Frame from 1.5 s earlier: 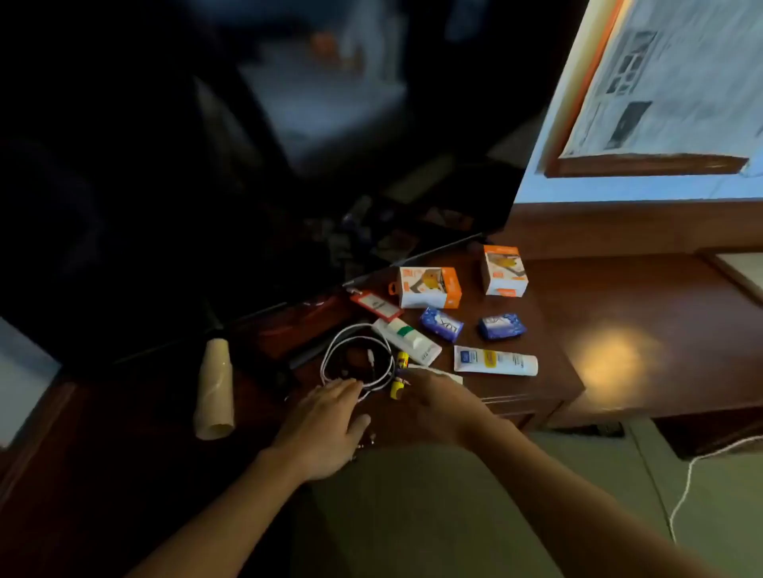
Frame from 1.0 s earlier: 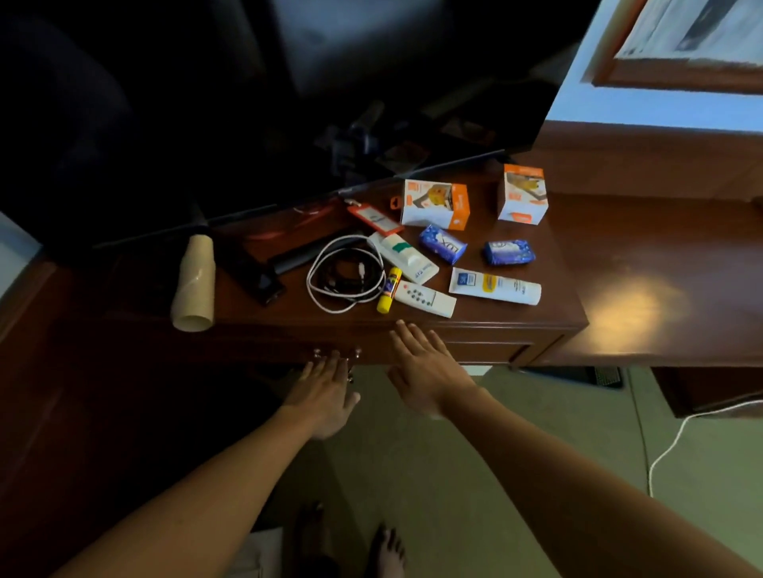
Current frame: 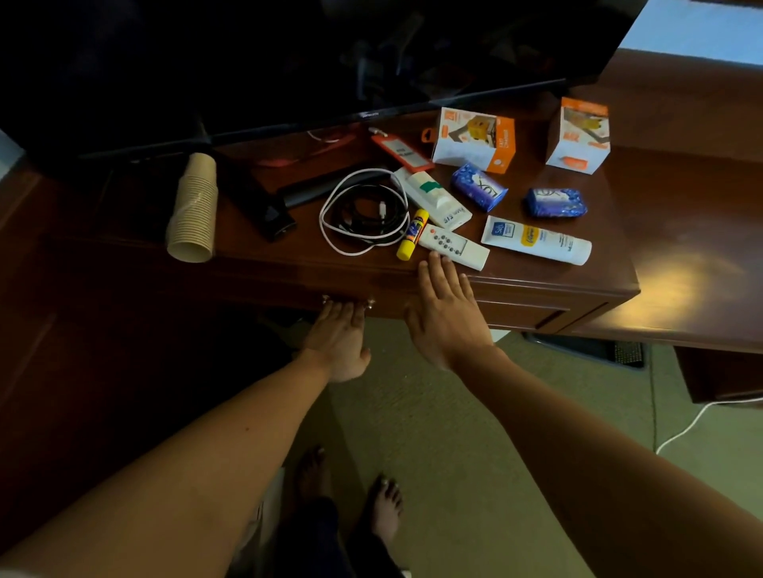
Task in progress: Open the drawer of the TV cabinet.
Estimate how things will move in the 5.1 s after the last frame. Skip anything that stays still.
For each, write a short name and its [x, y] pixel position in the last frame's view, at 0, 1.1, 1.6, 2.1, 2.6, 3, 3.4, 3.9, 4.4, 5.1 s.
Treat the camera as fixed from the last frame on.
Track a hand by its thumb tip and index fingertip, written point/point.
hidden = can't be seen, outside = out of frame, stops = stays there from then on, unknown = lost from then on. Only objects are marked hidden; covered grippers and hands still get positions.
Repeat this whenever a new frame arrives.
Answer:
wooden drawer with white lining: [348, 296] [344, 323] [333, 348] [333, 357] [327, 363] [325, 376] [320, 382] [320, 390] [324, 383] [331, 388]
left hand: [372, 348]/[359, 302] [380, 412]/[350, 354] [378, 465]/[345, 397] [375, 499]/[344, 426] [374, 524]/[340, 447] [367, 564]/[333, 478] outside/[329, 495] outside/[330, 522] outside/[331, 524] outside/[361, 526]
right hand: [408, 301]/[425, 258] [410, 300]/[425, 260] [407, 300]/[426, 260] [404, 303]/[426, 261] [402, 300]/[425, 259] [402, 301]/[425, 260] [400, 300]/[426, 260] [400, 299]/[426, 259] [398, 299]/[427, 260] [407, 321]/[421, 288]

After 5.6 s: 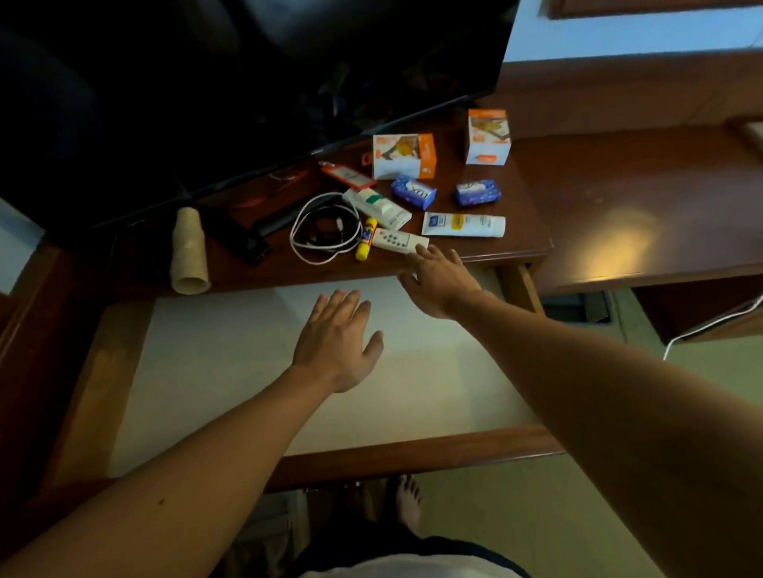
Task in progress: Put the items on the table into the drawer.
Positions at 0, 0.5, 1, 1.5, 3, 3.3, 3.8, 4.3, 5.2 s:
orange and white charger box: [403, 156] [403, 156] [403, 156] [413, 153] [420, 155] [426, 243] [428, 352] [428, 387] [481, 389]
orange and white charger box: [488, 136] [488, 136] [488, 136] [486, 140] [483, 178] [496, 256] [499, 357] [499, 386] [520, 388]
left hand: [381, 330]/[366, 297] [399, 241]/[391, 222] [443, 157]/[425, 141] [452, 159]/[436, 138] [455, 172]/[411, 136] [459, 270]/[417, 218] [458, 378]/[421, 332] [439, 389]/[417, 349] [487, 405]/[466, 347]
right hand: [401, 271]/[406, 256] [438, 223]/[445, 210] [468, 160]/[472, 158] [476, 151]/[481, 137] [466, 152]/[510, 148] [475, 237]/[526, 229] [472, 345]/[522, 335] [475, 384]/[516, 342] [513, 374]/[507, 350]

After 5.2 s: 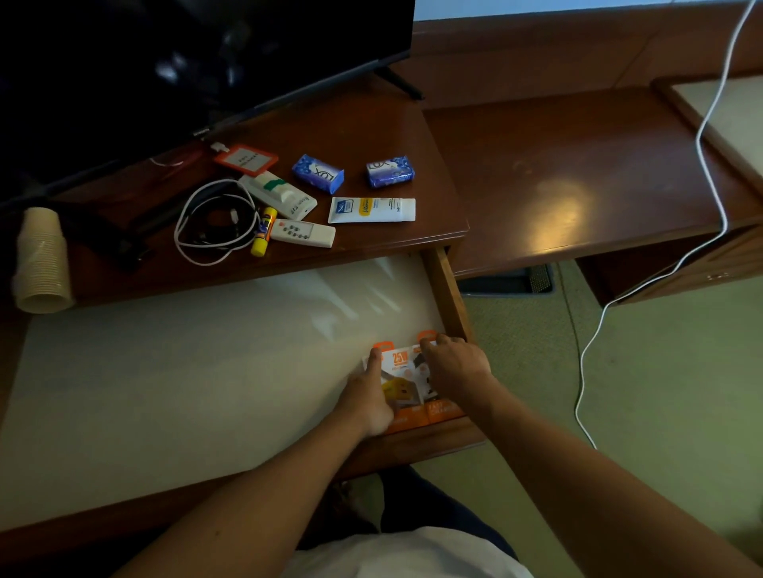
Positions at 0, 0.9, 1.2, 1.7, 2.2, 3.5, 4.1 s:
blue Lux soap bar: [318, 173] [318, 173] [325, 177] [343, 182] [366, 303] [382, 329] [386, 327]
blue Lux soap bar: [390, 172] [390, 172] [382, 172] [394, 174] [412, 298] [415, 323] [417, 323]
left hand: [402, 403]/[383, 341] [337, 204]/[335, 171] [310, 185]/[333, 147] [345, 195]/[344, 155] [369, 319]/[367, 295] [373, 336]/[372, 317] [375, 332]/[373, 321]
right hand: [430, 367]/[426, 341] [391, 190]/[384, 174] [388, 184]/[367, 158] [397, 191]/[386, 166] [414, 312]/[406, 288] [411, 326]/[404, 311] [411, 325]/[404, 313]

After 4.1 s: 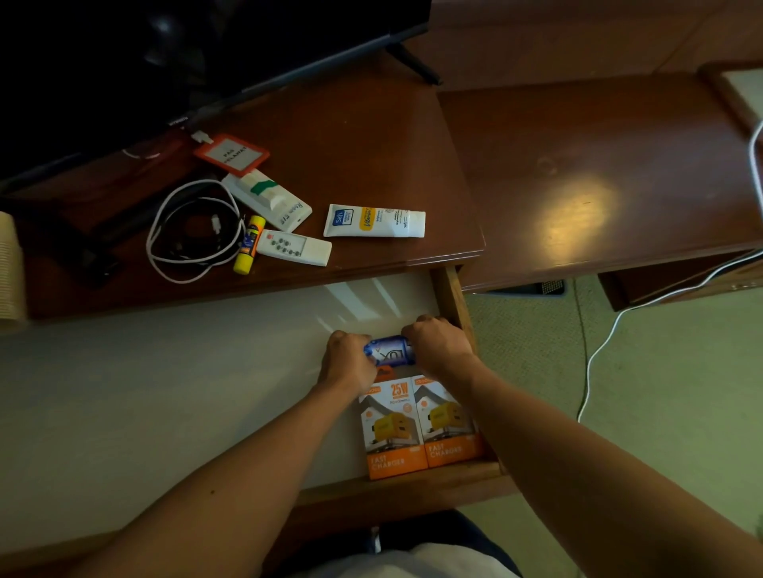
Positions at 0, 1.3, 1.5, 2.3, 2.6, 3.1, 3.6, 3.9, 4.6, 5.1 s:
white tube with blue and yellow label: [374, 222] [368, 222] [370, 228] [326, 371] [330, 413] [334, 425] [345, 432] [347, 433] [349, 432] [347, 438]
small white remote control: [294, 248] [291, 242] [297, 241] [284, 394] [286, 418] [292, 425] [301, 440] [313, 445] [324, 444] [321, 447]
left hand: [373, 356]/[372, 342] [337, 250]/[312, 238] [327, 266]/[313, 241] [295, 408]/[272, 376] [297, 434]/[275, 401] [301, 436]/[288, 390] [306, 449]/[300, 399] [317, 456]/[311, 404] [325, 452]/[317, 411] [322, 456]/[315, 413]
right hand: [413, 351]/[406, 336] [374, 254]/[371, 210] [377, 251]/[380, 215] [311, 396]/[344, 371] [320, 430]/[337, 402] [320, 421]/[333, 391] [330, 432]/[330, 392] [332, 425]/[332, 394] [341, 425]/[336, 398] [332, 434]/[322, 385]

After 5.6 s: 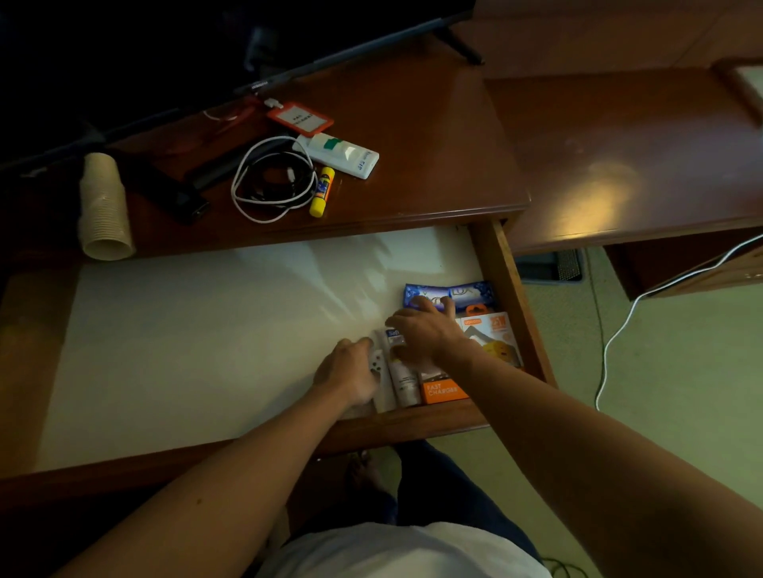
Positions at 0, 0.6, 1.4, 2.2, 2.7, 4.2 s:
yellow glue stick: [322, 191] [322, 191] [322, 191] [328, 176] [331, 197] [297, 347]
white packet with green band: [339, 155] [339, 155] [339, 155] [329, 146] [344, 157] [337, 369]
left hand: [379, 371]/[373, 343] [414, 295]/[416, 275] [405, 274]/[403, 254] [325, 192]/[317, 181] [334, 212]/[328, 203] [298, 353]/[295, 340]
right hand: [392, 348]/[385, 319] [463, 306]/[462, 280] [450, 268]/[435, 245] [346, 164]/[339, 142] [338, 185]/[354, 146] [315, 349]/[316, 322]

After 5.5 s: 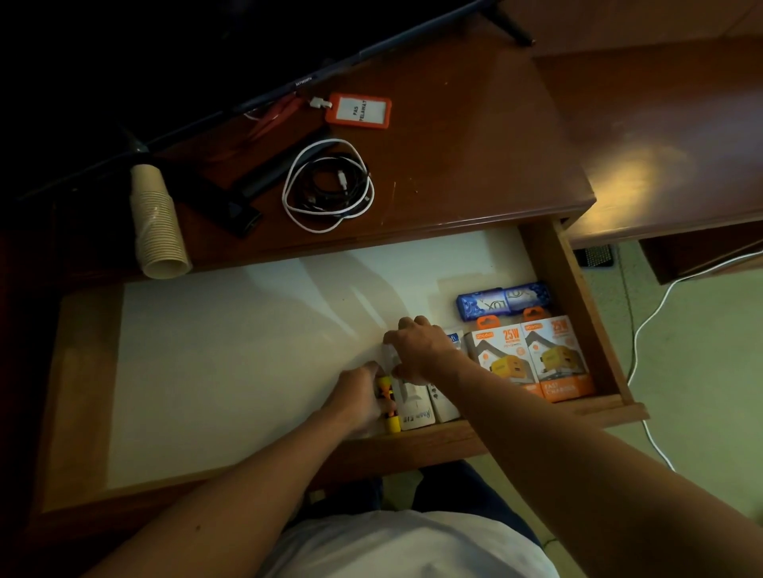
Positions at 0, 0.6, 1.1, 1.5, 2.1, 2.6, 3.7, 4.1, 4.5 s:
glossy black remote control: [215, 198] [215, 198] [215, 198] [190, 183] [185, 176] [190, 176] [221, 182] [220, 185] [208, 186]
slim black remote with round silver button: [282, 163] [282, 163] [282, 163] [276, 162] [276, 158] [275, 155] [254, 164] [256, 183] [238, 181]
left hand: [396, 401]/[385, 375] [388, 388]/[375, 365] [251, 234]/[248, 229] [238, 191]/[199, 185] [247, 200]/[196, 182] [247, 205]/[197, 181] [256, 221]/[221, 205] [261, 220]/[227, 210] [255, 224]/[224, 211]
right hand: [392, 370]/[387, 336] [399, 355]/[388, 335] [289, 204]/[284, 207] [270, 182]/[261, 152] [253, 180]/[258, 164] [255, 188]/[276, 143] [241, 164]/[249, 163] [253, 196]/[278, 177] [243, 190]/[254, 184]

